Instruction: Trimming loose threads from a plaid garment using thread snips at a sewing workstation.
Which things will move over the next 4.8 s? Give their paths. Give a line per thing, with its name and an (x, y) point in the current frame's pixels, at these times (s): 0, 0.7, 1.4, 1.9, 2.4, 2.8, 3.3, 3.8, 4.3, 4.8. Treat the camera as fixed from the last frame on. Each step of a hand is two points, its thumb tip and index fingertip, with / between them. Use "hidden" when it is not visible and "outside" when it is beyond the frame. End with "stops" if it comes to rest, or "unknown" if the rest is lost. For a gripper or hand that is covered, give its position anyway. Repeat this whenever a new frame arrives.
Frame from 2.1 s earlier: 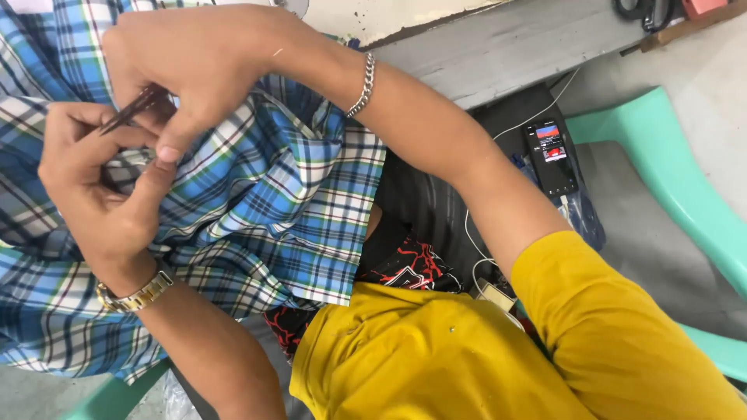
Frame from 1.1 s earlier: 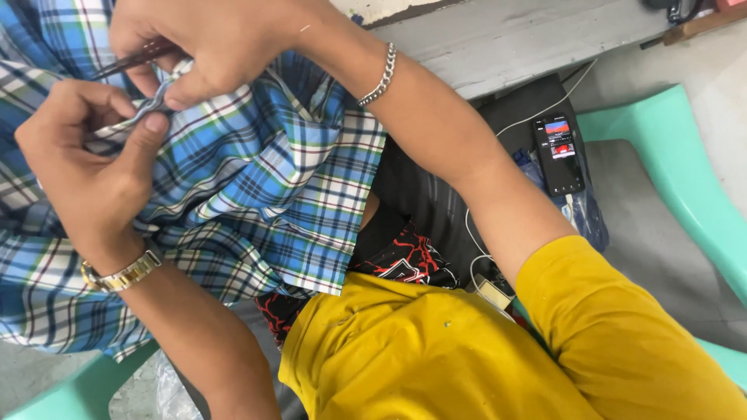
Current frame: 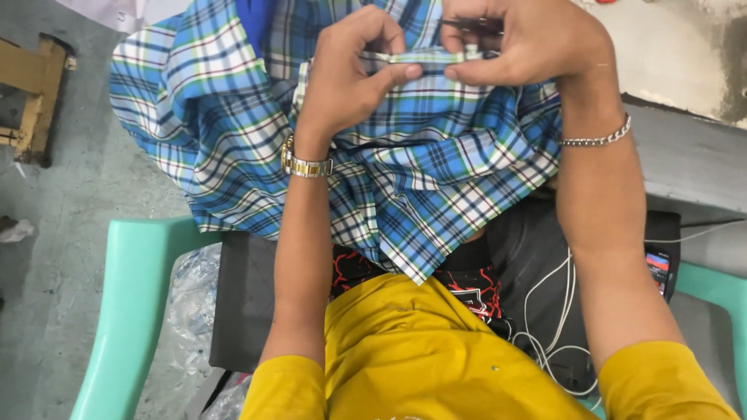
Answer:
blue plaid shirt: (356, 134) (345, 135) (336, 136) (348, 133) (383, 132) (383, 128) (384, 138) (381, 132) (381, 135) (377, 125)
dark red thread snips: (479, 26) (454, 17) (427, 29) (431, 30) (435, 31) (536, 114) (683, 290) (681, 283) (693, 283) (647, 179)
left hand: (422, 60)/(396, 58) (404, 49)/(409, 46) (397, 50)/(406, 39) (407, 52)/(410, 48) (376, 39)/(363, 44) (374, 47)/(363, 46) (390, 43)/(378, 41) (391, 43)/(378, 54) (386, 42)/(374, 43) (363, 48)/(353, 45)
right hand: (445, 70)/(464, 59) (439, 32)/(437, 18) (412, 44)/(422, 24) unknown

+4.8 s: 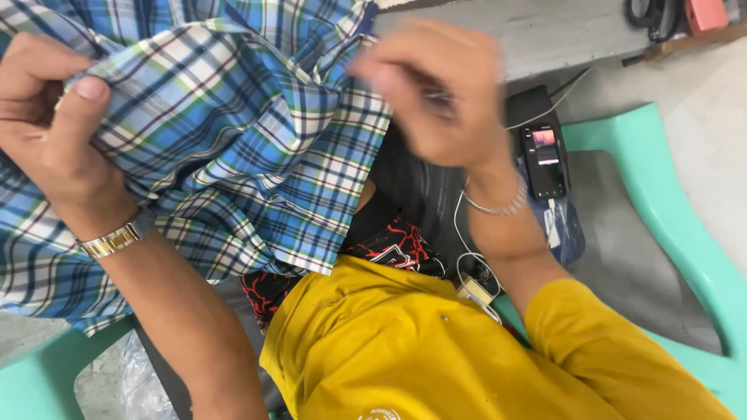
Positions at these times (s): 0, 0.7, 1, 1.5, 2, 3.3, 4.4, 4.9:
blue plaid shirt: (187, 152) (147, 173) (153, 167) (124, 182) (130, 184) (137, 188) stops
dark red thread snips: (437, 98) (199, 4) outside (173, 36) (157, 41) (162, 50) (164, 53) (174, 54)
left hand: (99, 79)/(94, 77) (125, 96)/(70, 119) (134, 54)/(123, 70) (112, 63)/(140, 66) (122, 71)/(142, 56) (151, 66)/(148, 94) (147, 73)/(146, 92) (152, 77)/(149, 88)
right hand: (371, 73)/(354, 80) (177, 40)/(198, 20) (221, 16)/(250, 2) (165, 115)/outside (154, 66)/(169, 23) (166, 80)/(168, 29) (168, 80)/(174, 33) (172, 82)/(176, 31)

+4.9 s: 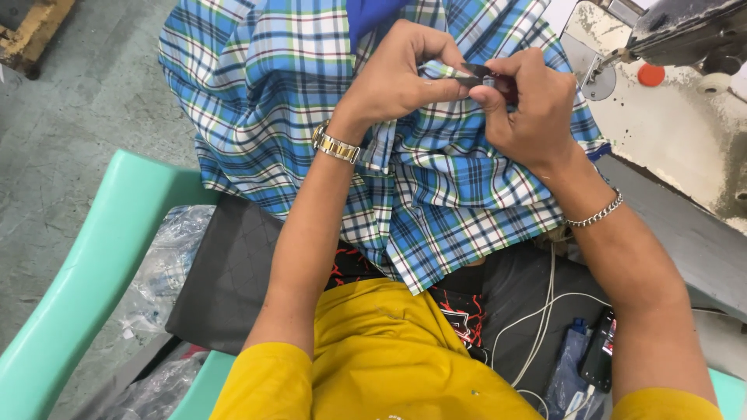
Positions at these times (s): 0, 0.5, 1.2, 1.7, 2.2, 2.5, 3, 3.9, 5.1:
blue plaid shirt: (379, 131) (377, 131) (378, 132) (389, 141) (405, 128) (398, 126) (394, 132) (391, 134) (387, 136)
dark red thread snips: (488, 79) (484, 79) (494, 77) (538, 112) (556, 116) (586, 79) (501, 88) (500, 92) (537, 101)
left hand: (473, 84)/(462, 87) (480, 86)/(465, 91) (480, 88)/(464, 91) (456, 97)/(443, 85) (506, 73)/(505, 66) (494, 61)/(492, 67) (477, 87)/(478, 89) (476, 88)/(476, 89) (466, 94)/(453, 97)
right hand: (475, 94)/(497, 68) (477, 94)/(499, 74) (487, 89)/(494, 64) (496, 105)/(534, 114) (523, 94)/(557, 115) (601, 91)/(569, 67) (488, 106)/(506, 78) (489, 100)/(502, 89) (509, 89)/(526, 94)

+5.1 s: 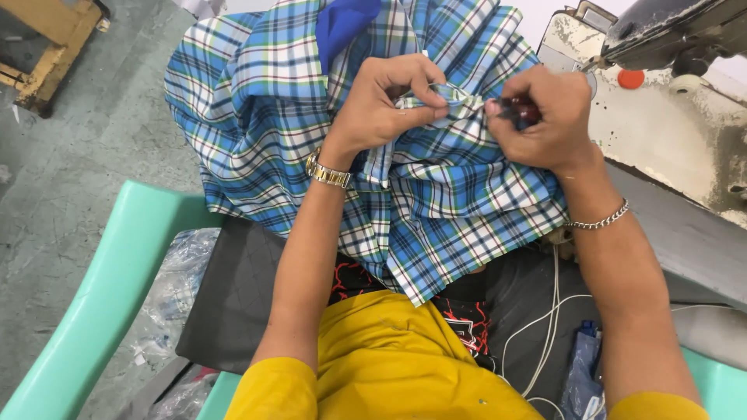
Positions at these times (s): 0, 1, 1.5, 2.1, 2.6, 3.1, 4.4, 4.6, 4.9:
dark red thread snips: (516, 111) (474, 152) (478, 99) (470, 101) (470, 104) (470, 102) (472, 103) (475, 101) (470, 106)
left hand: (446, 109)/(434, 112) (453, 102)/(453, 111) (447, 98)/(455, 105) (445, 99)/(452, 107) (446, 107)/(456, 109) (446, 107)/(450, 112) (442, 98)/(425, 118) (440, 97)/(433, 119) (436, 111)/(446, 119)
right hand: (489, 101)/(505, 105) (448, 140)/(470, 143) (475, 109)/(479, 101) (470, 116)/(475, 102) (466, 120)/(474, 102) (463, 120)/(475, 102) (465, 119)/(477, 105) (472, 117)/(480, 101) (467, 126)/(475, 101)

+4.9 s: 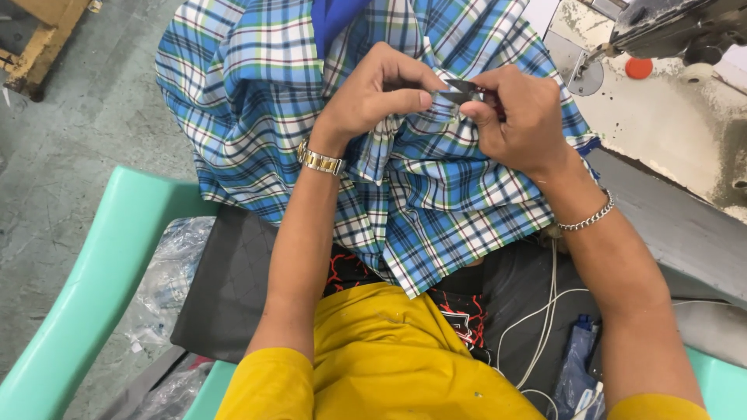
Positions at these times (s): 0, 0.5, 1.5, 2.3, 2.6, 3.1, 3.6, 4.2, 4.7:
dark red thread snips: (473, 93) (467, 98) (473, 100) (504, 107) (545, 101) (523, 99) (512, 81) (495, 76) (492, 83)
left hand: (437, 98)/(447, 107) (443, 112)/(443, 121) (438, 121)/(456, 119) (451, 113)/(463, 102) (470, 93)/(467, 90) (490, 78)/(475, 101) (466, 72)/(474, 88) (464, 80)/(478, 86) (462, 80)/(469, 99)
right hand: (469, 114)/(477, 89) (462, 120)/(474, 96) (471, 117)/(481, 96) (473, 105)/(497, 107) (509, 87)/(530, 95) (505, 87)/(526, 95) (489, 88)/(509, 78) (490, 97)/(502, 78) (483, 101)/(496, 85)

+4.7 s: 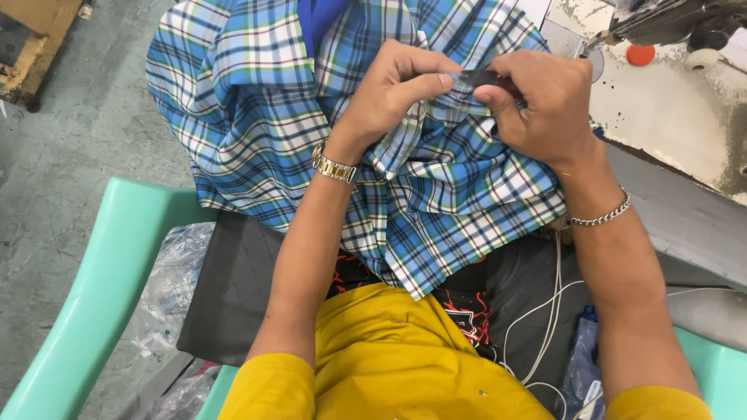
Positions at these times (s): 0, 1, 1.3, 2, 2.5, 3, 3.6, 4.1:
blue plaid shirt: (365, 138) (361, 139) (362, 139) (367, 139) (364, 140) (365, 144) (390, 144) (384, 136)
dark red thread snips: (488, 79) (490, 85) (489, 82) (484, 87) (488, 85) (528, 96) (636, 100) (574, 73)
left hand: (457, 79)/(465, 97) (459, 79)/(419, 112) (459, 82)/(411, 110) (455, 91)/(429, 122) (450, 91)/(467, 109) (428, 121)/(441, 89) (510, 50)/(505, 46) (489, 62)/(487, 64)
right hand: (480, 99)/(492, 81) (475, 108)/(490, 86) (475, 106)/(489, 80) (471, 105)/(487, 87) (479, 108)/(487, 91) (495, 94)/(517, 109) (585, 90)/(611, 127) (514, 88)/(536, 67)

